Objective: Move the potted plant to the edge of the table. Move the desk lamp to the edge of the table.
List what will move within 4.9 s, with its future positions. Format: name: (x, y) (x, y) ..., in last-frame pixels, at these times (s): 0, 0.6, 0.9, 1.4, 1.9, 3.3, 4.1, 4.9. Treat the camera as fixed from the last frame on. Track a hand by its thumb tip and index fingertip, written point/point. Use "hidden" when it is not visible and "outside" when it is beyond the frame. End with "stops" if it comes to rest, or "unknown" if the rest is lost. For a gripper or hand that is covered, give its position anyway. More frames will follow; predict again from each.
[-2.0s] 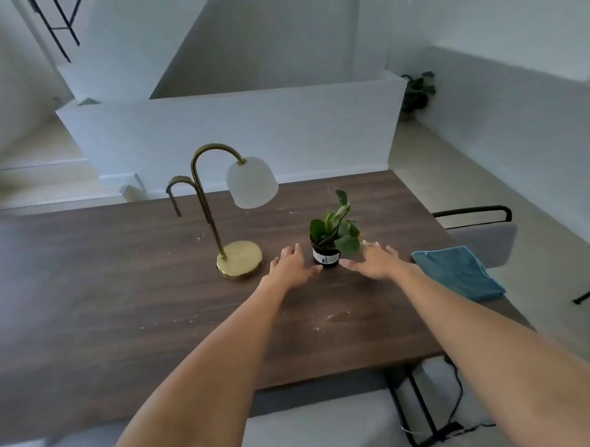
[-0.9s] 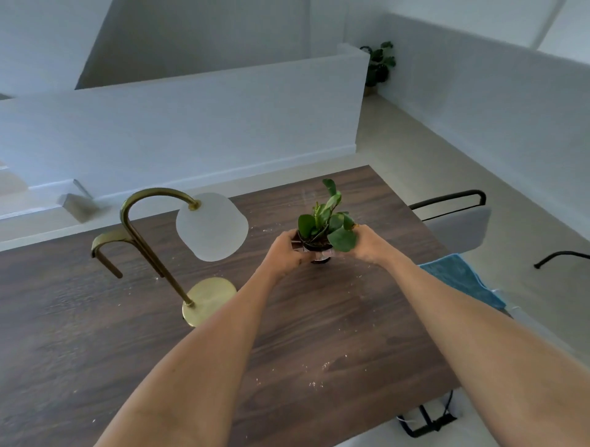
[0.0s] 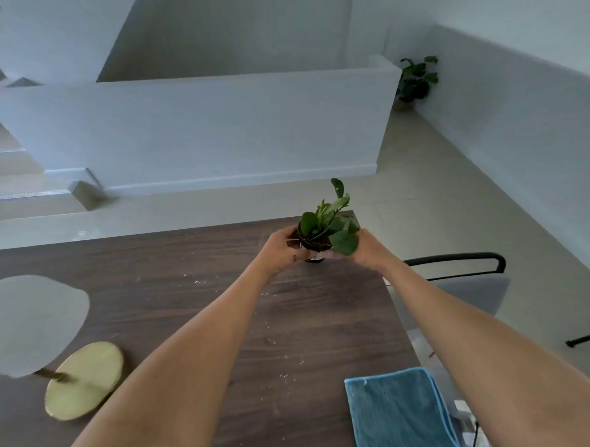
small potted plant in black pot: (321, 230) (346, 194) (349, 195) (347, 200) stops
brass desk lamp with white shade: (51, 364) (51, 364) (51, 364) (51, 364) (51, 364) (51, 364) outside (34, 318)
left hand: (316, 256)/(311, 230) (342, 216)/(334, 197) (347, 216)/(336, 199) (339, 219)/(328, 203) (323, 229)/(303, 198) outside outside outside
right hand: (318, 253)/(322, 240) (352, 213)/(353, 206) (353, 213)/(354, 204) (350, 221)/(353, 215) (367, 246)/(389, 202) (122, 360)/(157, 238) outside/(78, 357) (79, 408)/(114, 331)

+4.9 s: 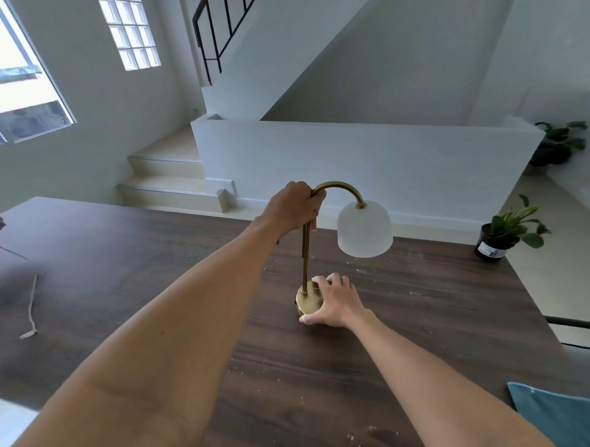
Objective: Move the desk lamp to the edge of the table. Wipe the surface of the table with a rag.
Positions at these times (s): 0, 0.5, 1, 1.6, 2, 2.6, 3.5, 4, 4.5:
brass desk lamp with white shade: (307, 247) (395, 209) (443, 204) (444, 209) (448, 207) (448, 208) (473, 210) stops
teal cleaning rag: (556, 415) (556, 415) (556, 415) (556, 415) (556, 415) (556, 415) (556, 415) (556, 415) (549, 433)
left hand: (319, 194)/(310, 220) (428, 150)/(419, 176) (481, 151)/(471, 172) (473, 162)/(468, 180) (476, 162)/(470, 183) (472, 184)/(457, 164) (503, 309)/(479, 269) (541, 416)/(522, 372) (584, 432)/(566, 390)
right hand: (300, 320)/(315, 281) (388, 279)/(400, 245) (435, 264)/(444, 234) (438, 262)/(443, 234) (439, 263)/(446, 237) (447, 258)/(455, 235) (547, 336)/(557, 302) outside outside

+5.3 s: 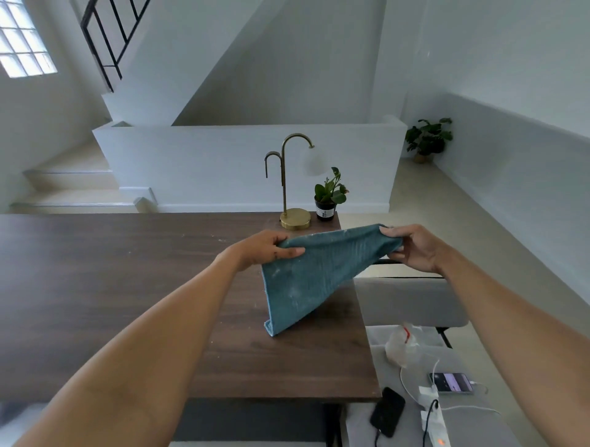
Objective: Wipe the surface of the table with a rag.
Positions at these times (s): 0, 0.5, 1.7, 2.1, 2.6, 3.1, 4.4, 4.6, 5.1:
teal cleaning rag: (318, 267) (315, 208) (311, 329) (317, 328) (287, 317) (315, 350) (258, 326) (289, 322) (243, 346)
left hand: (304, 250)/(300, 251) (278, 180)/(279, 173) (243, 365)/(238, 384) (131, 369)/(106, 357) (122, 360)/(90, 360) (115, 360)/(88, 359) stops
right hand: (380, 233)/(380, 237) (370, 172)/(372, 175) (288, 319)/(292, 308) (248, 349)/(255, 312) (225, 328)/(229, 301) (238, 358)/(248, 323) (190, 331)/(203, 302) (224, 319)/(237, 292) (151, 376)/(165, 338)

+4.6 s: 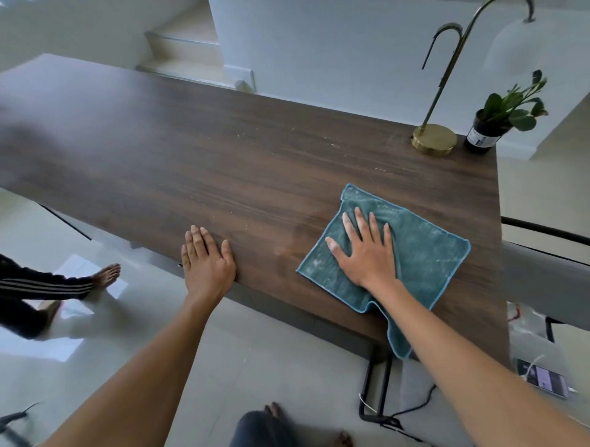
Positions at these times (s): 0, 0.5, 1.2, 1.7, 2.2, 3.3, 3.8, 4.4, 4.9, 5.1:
teal cleaning rag: (387, 260) (328, 266) (351, 266) (309, 209) (291, 244) (245, 218) (285, 217) (247, 209) (194, 210) (213, 192)
left hand: (223, 242)/(199, 230) (223, 243)/(199, 229) (198, 230)/(177, 217) (181, 219)/(163, 207) (173, 215)/(156, 203) (149, 201)/(136, 188) (136, 193)/(123, 181) (129, 187)/(124, 171) (129, 182)/(126, 167) (129, 175)/(126, 160)
right hand: (331, 239)/(348, 214) (254, 271)/(268, 238) (284, 258)/(299, 228) (265, 201)/(269, 183) (230, 242)/(248, 218) (195, 211)/(205, 194) (242, 209)/(254, 189) (220, 187)/(242, 174) (152, 195)/(174, 179) (183, 176)/(197, 161)

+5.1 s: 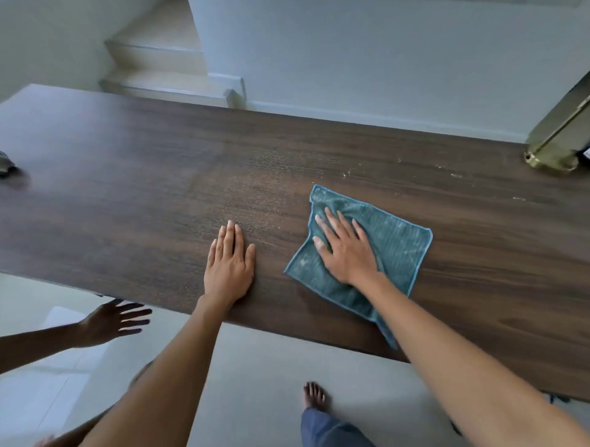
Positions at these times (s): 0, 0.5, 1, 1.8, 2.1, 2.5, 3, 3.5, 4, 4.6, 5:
teal cleaning rag: (361, 253) (372, 293) (358, 222) (342, 219) (395, 255) (323, 240) (401, 240) (342, 204) (408, 229) (394, 168) (378, 197)
left hand: (249, 247)/(233, 226) (246, 242)/(230, 222) (239, 229)/(222, 211) (239, 228)/(221, 210) (239, 228)/(222, 210) (239, 224)/(219, 210) (260, 215)/(244, 197) (281, 198)/(268, 181) (286, 182)/(274, 167) (288, 170)/(277, 155) (289, 162)/(278, 149)
right hand: (319, 238)/(322, 215) (310, 284)/(324, 256) (330, 213)/(326, 196) (307, 213)/(303, 193) (349, 248)/(349, 225) (277, 238)/(272, 217) (359, 224)/(365, 204) (308, 191)/(307, 174) (364, 216)/(368, 196) (364, 149)/(366, 137) (334, 185)/(336, 170)

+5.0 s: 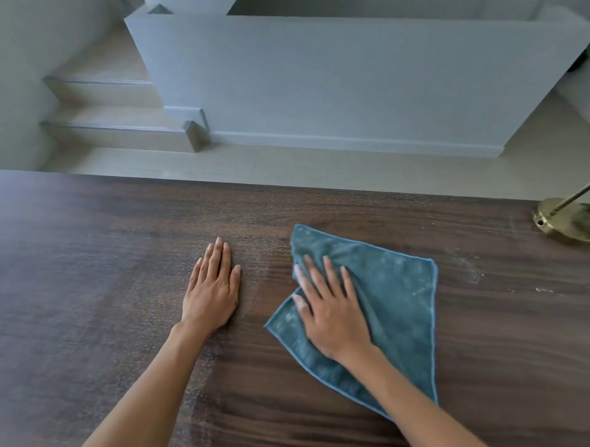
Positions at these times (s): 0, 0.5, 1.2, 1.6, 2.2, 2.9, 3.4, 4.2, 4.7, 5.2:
teal cleaning rag: (361, 312) (369, 233) (337, 230) (395, 284) (350, 233) (383, 258) (457, 272) (483, 290) (422, 263) (511, 336)
left hand: (235, 269)/(222, 243) (236, 252)/(223, 229) (236, 251)/(223, 229) (238, 263)/(223, 241) (236, 253)/(219, 235) (294, 241)/(271, 225) (294, 240)/(271, 224) (294, 241)/(270, 226) (327, 254)/(296, 240) (376, 256)/(358, 231)
right hand: (300, 298)/(302, 268) (331, 208)/(335, 190) (298, 207)/(302, 187) (347, 255)/(357, 229) (310, 216)/(310, 195) (331, 249)/(330, 222) (407, 244)/(417, 222) (431, 264)/(439, 237) (384, 246)/(382, 222) (449, 304)/(455, 273)

